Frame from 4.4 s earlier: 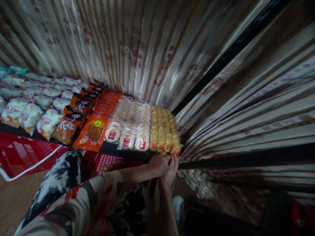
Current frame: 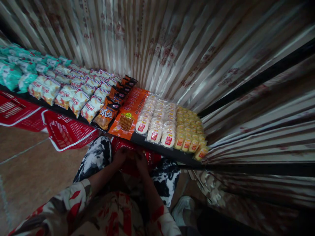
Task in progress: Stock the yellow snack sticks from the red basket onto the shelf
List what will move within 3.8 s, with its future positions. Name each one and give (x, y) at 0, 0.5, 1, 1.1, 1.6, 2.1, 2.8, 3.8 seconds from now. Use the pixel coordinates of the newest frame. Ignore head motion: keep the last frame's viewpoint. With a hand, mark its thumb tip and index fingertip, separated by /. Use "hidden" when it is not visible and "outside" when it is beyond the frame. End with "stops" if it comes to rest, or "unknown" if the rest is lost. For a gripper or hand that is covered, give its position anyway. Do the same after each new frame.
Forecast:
yellow snack packet: hidden (130, 156) (132, 155) (135, 154) (141, 151) (154, 149) (184, 153) (198, 154)
left hand: (127, 152)/(128, 149) (125, 152)/(128, 148) (130, 151)/(129, 145) (132, 151)/(131, 146) (139, 154)/(138, 148) (150, 153)/(152, 149) (177, 155)/(180, 150) (191, 164)/(196, 159)
right hand: (136, 155)/(137, 151) (135, 158)/(135, 153) (135, 162)/(133, 155) (137, 161)/(136, 154) (142, 160)/(141, 153) (155, 156)/(156, 149) (181, 159)/(186, 153) (194, 158)/(201, 156)

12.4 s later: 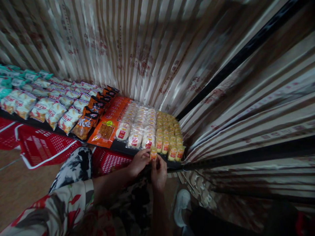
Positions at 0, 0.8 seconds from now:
yellow snack packet: (153, 154) (166, 152)
left hand: (151, 159)/(153, 151) (162, 159)/(165, 150)
right hand: (155, 159)/(157, 155) (165, 160)/(169, 154)

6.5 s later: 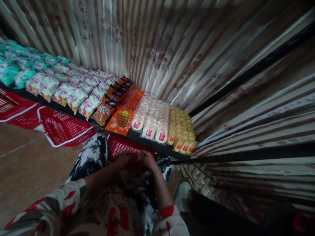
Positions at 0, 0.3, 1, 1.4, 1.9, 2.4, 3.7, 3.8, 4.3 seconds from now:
yellow snack packet: (137, 157) (140, 155) (140, 148) (140, 147) (145, 145) (161, 144) (175, 143) stops
left hand: (132, 157)/(134, 156) (135, 158)/(135, 155) (134, 145)/(134, 139) (136, 143)/(136, 137) (143, 142)/(145, 136) (159, 144)/(162, 138) (171, 149)/(173, 144) (171, 149)/(173, 144) (169, 152)/(172, 145)
right hand: (139, 152)/(138, 157) (142, 148)/(141, 155) (146, 146)/(144, 146) (144, 149)/(142, 146) (146, 150)/(145, 145) (158, 150)/(162, 145) (174, 148)/(178, 145) (173, 149)/(178, 146) (176, 152)/(177, 146)

